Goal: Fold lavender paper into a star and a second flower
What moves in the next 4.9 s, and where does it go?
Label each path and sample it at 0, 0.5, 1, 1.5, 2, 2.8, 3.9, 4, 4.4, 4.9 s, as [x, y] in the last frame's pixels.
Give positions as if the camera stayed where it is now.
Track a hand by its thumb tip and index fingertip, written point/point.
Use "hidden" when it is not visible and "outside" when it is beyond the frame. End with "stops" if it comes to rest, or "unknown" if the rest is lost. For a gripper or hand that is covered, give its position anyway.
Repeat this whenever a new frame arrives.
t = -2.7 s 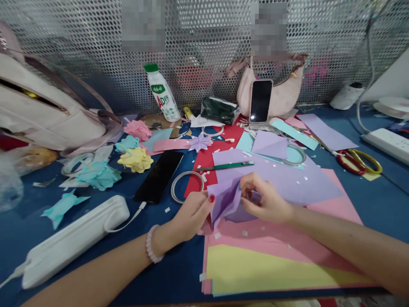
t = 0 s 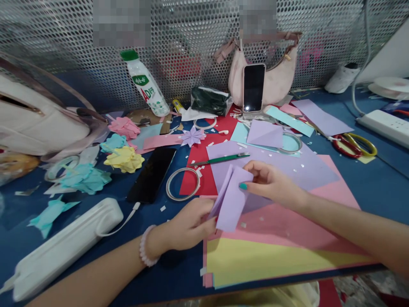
creased lavender paper square: [231, 198] [230, 210] [240, 235] [242, 241] [243, 239] [243, 238] [247, 242] [248, 240] [243, 232] [247, 243]
left hand: [227, 219]/[217, 232] [226, 221]/[211, 237] [219, 212]/[203, 230] [217, 214]/[206, 235] [218, 219]/[212, 242] [216, 218]/[212, 240] [219, 215]/[206, 235] [219, 215]/[204, 231] [215, 214]/[198, 230] [215, 213]/[201, 235]
right hand: [239, 189]/[244, 181] [229, 200]/[223, 191] [228, 222]/[220, 219] [224, 218]/[223, 223] [224, 218]/[225, 226] [223, 216]/[223, 224] [226, 202]/[235, 213] [227, 201]/[237, 213] [239, 184]/[239, 195] [239, 197]/[224, 203]

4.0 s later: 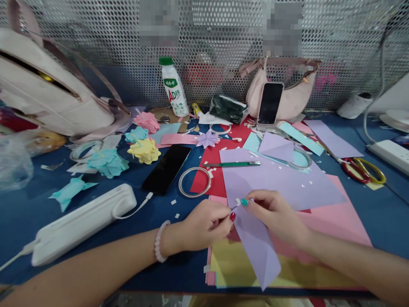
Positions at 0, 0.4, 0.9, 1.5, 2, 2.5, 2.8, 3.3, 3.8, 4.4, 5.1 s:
creased lavender paper square: [257, 243] [253, 235] [256, 245] [259, 239] [256, 226] [251, 228] [249, 251] [239, 218] [238, 208] [244, 222] [242, 199]
left hand: [230, 216]/[214, 228] [227, 214]/[210, 226] [227, 213]/[212, 232] [225, 210]/[211, 231] [224, 206]/[219, 232] [228, 210]/[218, 225] [233, 217]/[217, 229] [227, 196]/[215, 217] [222, 192]/[206, 210] [226, 199]/[214, 218] [228, 208]/[222, 224]
right hand: [240, 203]/[247, 216] [253, 189]/[250, 200] [251, 202]/[236, 205] [247, 200]/[238, 205] [245, 198]/[241, 205] [245, 208]/[241, 218] [251, 230]/[248, 238] [260, 215]/[261, 219] [276, 205]/[279, 206] [245, 204]/[243, 209] [252, 189]/[254, 198]

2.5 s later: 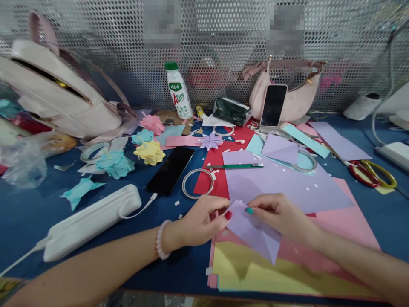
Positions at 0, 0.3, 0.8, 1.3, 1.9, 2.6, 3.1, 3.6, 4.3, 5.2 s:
creased lavender paper square: [254, 230] [252, 255] [241, 220] [241, 210] [247, 225] [245, 201] [241, 199] [241, 198] [243, 213] [237, 204]
left hand: [231, 212]/[221, 227] [235, 219]/[220, 231] [230, 198]/[218, 218] [225, 193]/[209, 211] [229, 201]/[216, 219] [231, 210]/[225, 225] [232, 209]/[226, 227] [233, 203]/[223, 220] [237, 216]/[224, 229] [238, 217]/[227, 231]
right hand: [248, 210]/[244, 220] [254, 232]/[251, 241] [263, 218]/[265, 222] [280, 207]/[283, 209] [248, 206]/[246, 211] [255, 192]/[257, 200] [254, 198]/[246, 197] [252, 205]/[239, 197] [245, 251]/[231, 192] [247, 232]/[238, 180]

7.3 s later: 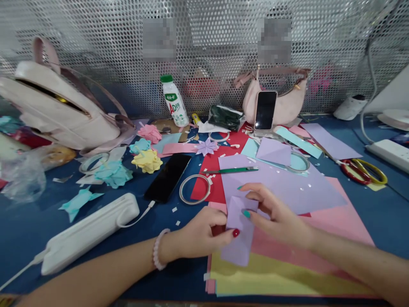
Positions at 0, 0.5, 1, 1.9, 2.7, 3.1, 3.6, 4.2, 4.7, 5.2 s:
creased lavender paper square: [240, 230] [241, 235] [242, 244] [243, 245] [244, 249] [245, 238] [249, 240] [248, 239] [246, 236] [244, 225]
left hand: [238, 230]/[217, 239] [230, 215]/[215, 229] [229, 220]/[216, 234] [224, 223]/[214, 232] [222, 221]/[208, 234] [222, 217]/[209, 229] [227, 217]/[211, 230] [225, 216]/[211, 226] [224, 213]/[211, 225] [223, 209]/[212, 227]
right hand: [245, 213]/[240, 192] [235, 213]/[239, 217] [234, 223]/[237, 225] [234, 225]/[236, 225] [238, 208]/[244, 213] [239, 206]/[249, 221] [239, 203]/[234, 212] [238, 199]/[245, 213] [238, 201]/[237, 209] [239, 201]/[233, 204]

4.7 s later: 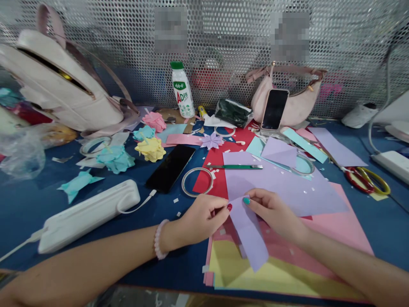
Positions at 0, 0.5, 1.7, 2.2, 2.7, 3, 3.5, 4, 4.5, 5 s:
creased lavender paper square: [248, 233] [248, 222] [238, 192] [237, 192] [234, 196] [233, 199] [233, 199] [242, 187] [251, 199] [251, 200]
left hand: [227, 208]/[213, 218] [227, 204]/[214, 221] [222, 185]/[214, 204] [229, 203]/[224, 210] [234, 206]/[229, 210] [236, 215]/[232, 213] [229, 207]/[224, 215] [230, 196]/[230, 205] [231, 205]/[227, 221] [233, 219]/[245, 209]
right hand: [243, 198]/[240, 206] [244, 198]/[236, 200] [250, 191]/[245, 188] [250, 192]/[243, 191] [243, 213]/[238, 188] [247, 205]/[240, 192] [249, 218]/[243, 195] [258, 187]/[272, 204] [258, 185]/[257, 189] [257, 186]/[249, 177]

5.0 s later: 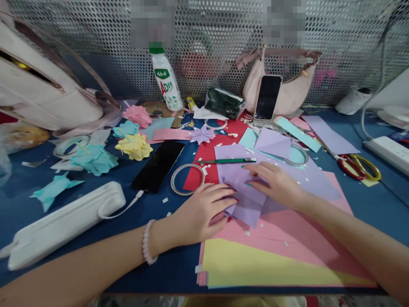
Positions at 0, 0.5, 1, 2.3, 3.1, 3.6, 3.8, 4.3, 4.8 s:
left hand: [227, 215]/[239, 204] [228, 212]/[237, 202] [224, 202]/[235, 197] [225, 217]/[233, 206] [226, 214]/[233, 202] [225, 213]/[231, 200] [226, 210]/[232, 199] [230, 214]/[233, 197] [230, 215]/[234, 197]
right hand: [251, 179]/[242, 171] [245, 218]/[239, 202] [247, 194]/[251, 202] [265, 195]/[252, 197] [264, 194]/[253, 194] [262, 196]/[254, 199] [260, 198]/[250, 199] [246, 217]/[251, 212] [269, 208]/[261, 206]

